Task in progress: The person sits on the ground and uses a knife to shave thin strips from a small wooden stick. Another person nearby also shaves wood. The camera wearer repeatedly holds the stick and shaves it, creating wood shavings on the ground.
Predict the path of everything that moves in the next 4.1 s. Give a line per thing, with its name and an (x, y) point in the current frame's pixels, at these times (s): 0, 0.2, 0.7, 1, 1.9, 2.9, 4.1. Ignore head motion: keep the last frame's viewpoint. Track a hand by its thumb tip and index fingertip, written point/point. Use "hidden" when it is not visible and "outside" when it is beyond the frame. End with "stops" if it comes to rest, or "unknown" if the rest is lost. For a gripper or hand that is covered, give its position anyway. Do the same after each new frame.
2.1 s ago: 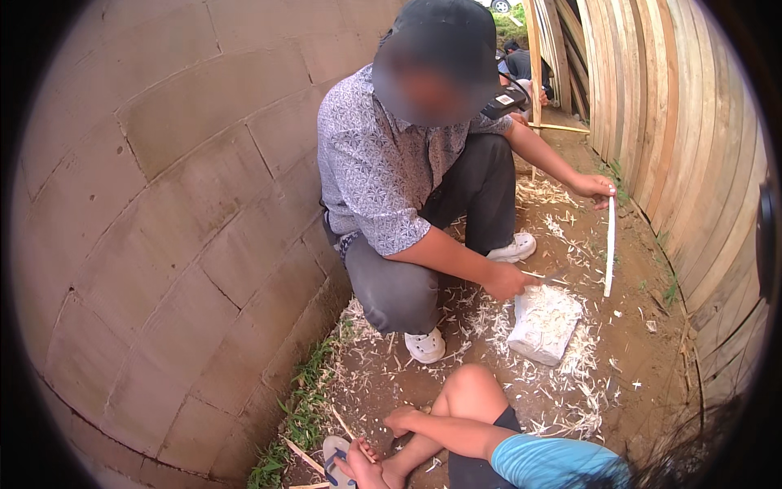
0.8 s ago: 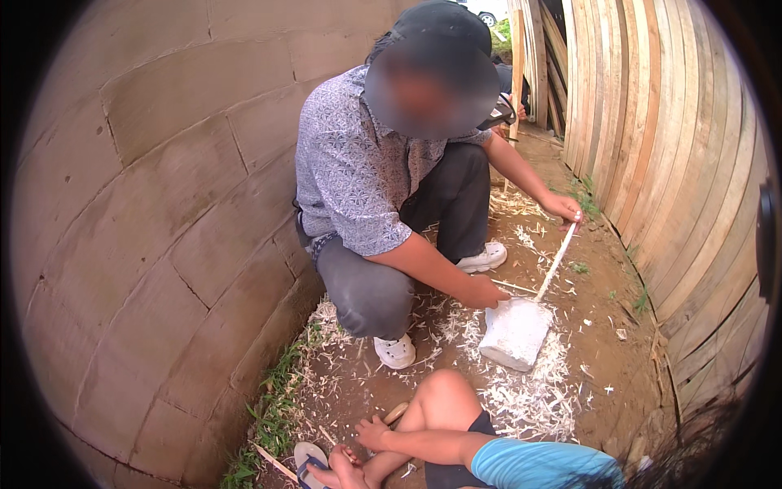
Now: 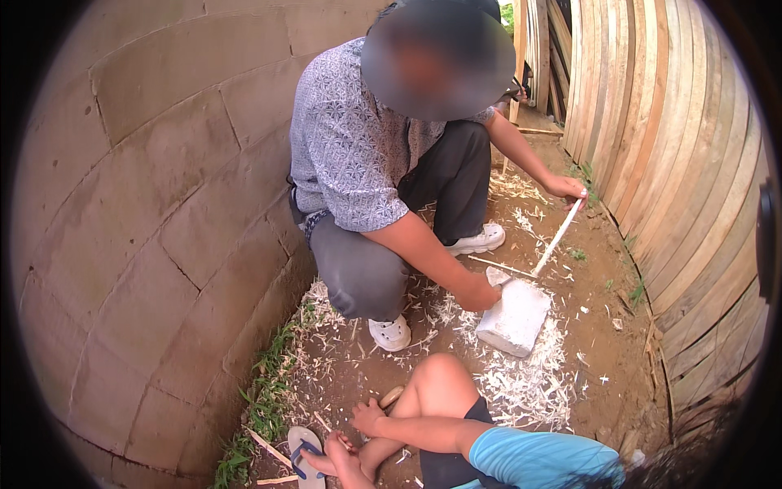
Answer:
knife with wooden handle: (384, 403) (384, 403) (375, 409) (371, 414) (330, 417) (330, 395) (339, 421)
thin pale wooden stick: (335, 436) (333, 438) (327, 431) (312, 427) (305, 426) (331, 427) (329, 431)
left hand: (334, 433)/(313, 440) (333, 435)/(310, 443) (325, 432)/(326, 430) (318, 430)/(324, 426) (312, 430)/(314, 425) (331, 429)/(339, 425) (337, 433)/(338, 433)
right hand: (364, 426)/(358, 422) (365, 413)/(357, 408) (367, 409)/(363, 404) (375, 414)/(371, 402) (346, 418)/(324, 415) (339, 399)/(322, 392) (347, 426)/(332, 420)

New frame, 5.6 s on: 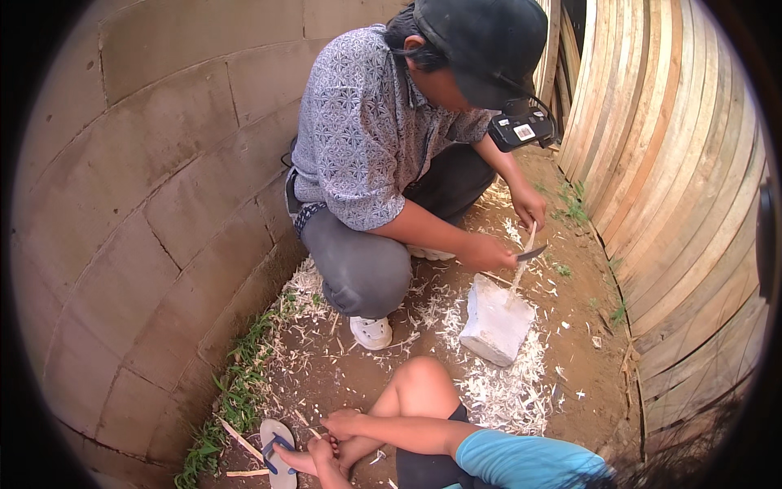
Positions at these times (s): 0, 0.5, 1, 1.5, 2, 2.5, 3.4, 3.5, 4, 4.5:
knife with wooden handle: (330, 427) (326, 430) (297, 406) (300, 409) (325, 413) (326, 408) (330, 373) (312, 384) (296, 415) (294, 415)
thin pale wooden stick: (319, 436) (313, 438) (289, 417) (298, 424) (278, 428) (265, 433) (295, 413) (286, 421) stops
left hand: (320, 440)/(295, 438) (308, 444)/(274, 449) (296, 428)/(300, 430) (298, 429)/(308, 424) (276, 430)/(282, 424) (271, 432)/(269, 423) (294, 415)/(297, 407) (281, 420)/(285, 412) (284, 424)/(285, 418) (288, 425)/(289, 418)
right hand: (334, 434)/(327, 425) (333, 436)/(328, 428) (308, 416)/(293, 405) (308, 411)/(297, 407) (301, 415)/(302, 406) (300, 405)/(301, 398) (311, 363)/(311, 353) (307, 385)/(301, 371) (306, 416)/(296, 412) (313, 418)/(294, 415)

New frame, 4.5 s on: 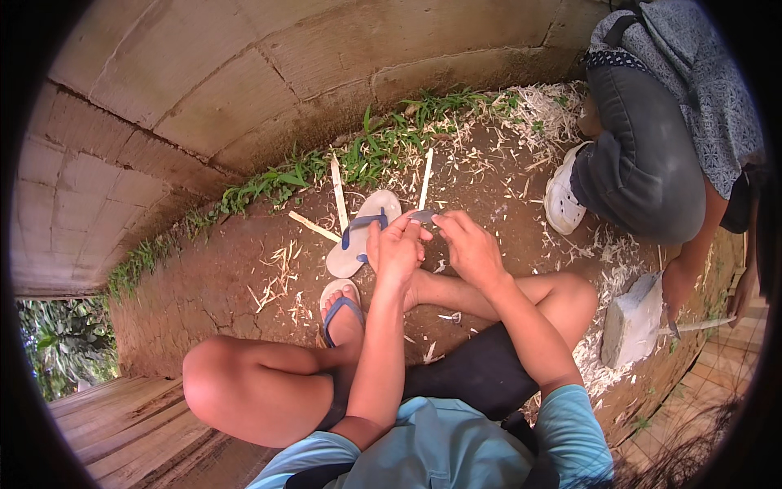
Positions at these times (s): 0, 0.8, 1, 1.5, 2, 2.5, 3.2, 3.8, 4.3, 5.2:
knife with wooden handle: (436, 218) (435, 220) (435, 218) (456, 212) (433, 221) (484, 188) (435, 215) (430, 217) (424, 229) (430, 222)
thin pale wooden stick: (420, 213) (424, 213) (421, 213) (408, 216) (415, 218) (441, 236) (389, 231) (388, 234) (401, 221) (407, 226)
left hand: (417, 221)/(423, 214) (420, 224)/(428, 240) (417, 222)/(427, 230) (405, 224)/(411, 220) (408, 228)/(406, 223) (420, 245)/(419, 235) (394, 228)/(385, 222) (391, 225)/(391, 228) (400, 223)/(402, 219) (405, 222)/(410, 222)
right hand: (452, 237)/(437, 217) (441, 228)/(439, 221) (438, 224)/(437, 216) (454, 206)/(453, 199) (438, 229)/(435, 222) (465, 195)/(466, 191) (437, 221)/(438, 209) (434, 228)/(434, 210) (429, 233)/(425, 224) (437, 229)/(434, 221)

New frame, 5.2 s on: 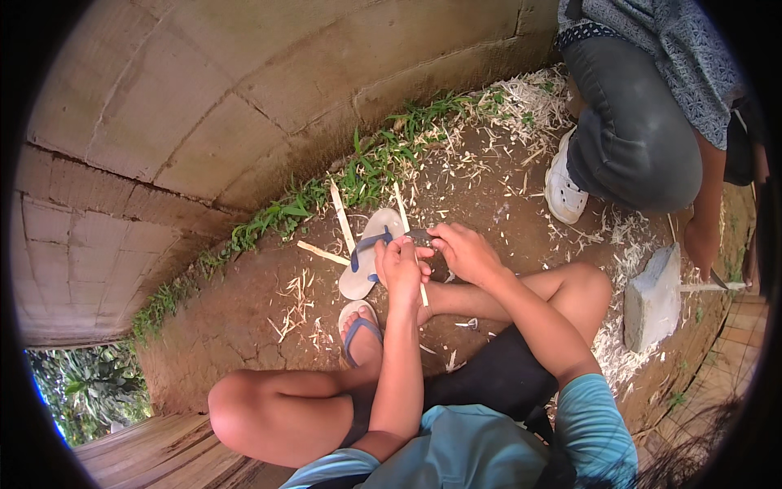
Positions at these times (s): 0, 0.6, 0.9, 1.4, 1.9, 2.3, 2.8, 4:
knife with wooden handle: (431, 235) (422, 241) (422, 240) (426, 242) (440, 235) (426, 238) (424, 234) (452, 218)
thin pale wooden stick: (411, 242) (406, 245) (408, 239) (407, 242) (408, 236) (413, 234) (411, 241) (433, 231)
left hand: (407, 238)/(413, 237) (401, 241)/(412, 244) (404, 235)/(412, 237) (401, 237)/(408, 237) (411, 242)/(413, 239) (410, 244)/(417, 249) (409, 245)/(417, 247) (432, 249)/(433, 245)
right hand: (439, 241)/(435, 233) (431, 253)/(428, 241) (427, 252)/(427, 241) (436, 255)/(426, 241) (444, 244)/(435, 227) (437, 246)/(426, 233) (435, 243)/(422, 228) (454, 224)/(458, 218)

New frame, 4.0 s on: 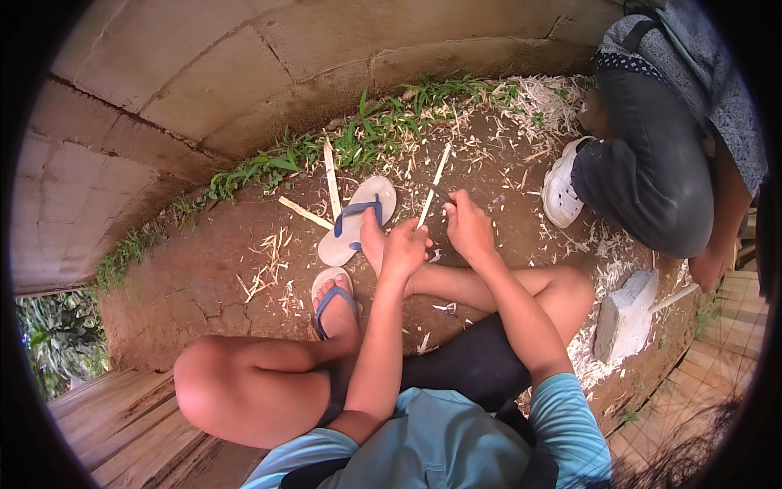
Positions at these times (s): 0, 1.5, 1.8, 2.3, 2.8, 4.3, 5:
knife with wooden handle: (448, 198) (436, 227) (454, 201) (472, 187) (455, 211) (443, 226) (439, 227)
thin pale wooden stick: (426, 208) (393, 208) (406, 208) (410, 210) (416, 214) stops
left hand: (423, 226)/(423, 222) (385, 202)/(386, 204) (393, 203)/(393, 205) (398, 206)/(398, 207) (406, 212)/(406, 213) stops
right hand: (450, 204)/(454, 199) (448, 249)/(455, 221) (456, 233)/(464, 217) (462, 222)/(470, 210) (465, 235)/(477, 228) (462, 253)/(476, 241) (459, 249)/(473, 242)

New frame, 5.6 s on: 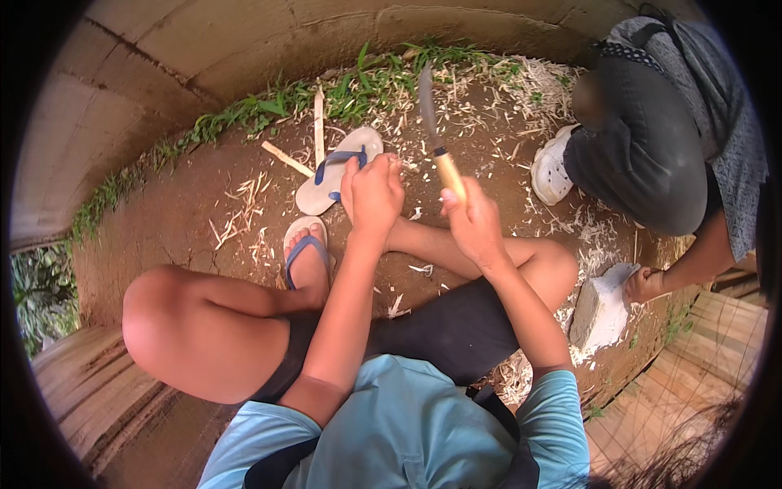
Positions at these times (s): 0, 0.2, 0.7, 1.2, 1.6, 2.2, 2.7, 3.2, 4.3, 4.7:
knife with wooden handle: (437, 147) (430, 189) (494, 139) (430, 185) (481, 161) (516, 122) (431, 165) (429, 179) (428, 177) (436, 191)
right hand: (446, 193)/(452, 197) (443, 213)/(457, 203) (464, 180)/(471, 170) (443, 214)/(453, 207) (462, 196)/(465, 187) (471, 161)/(477, 151) (446, 196)/(455, 191) (448, 202)/(457, 193) (445, 203)/(456, 194) (457, 221)/(465, 215)

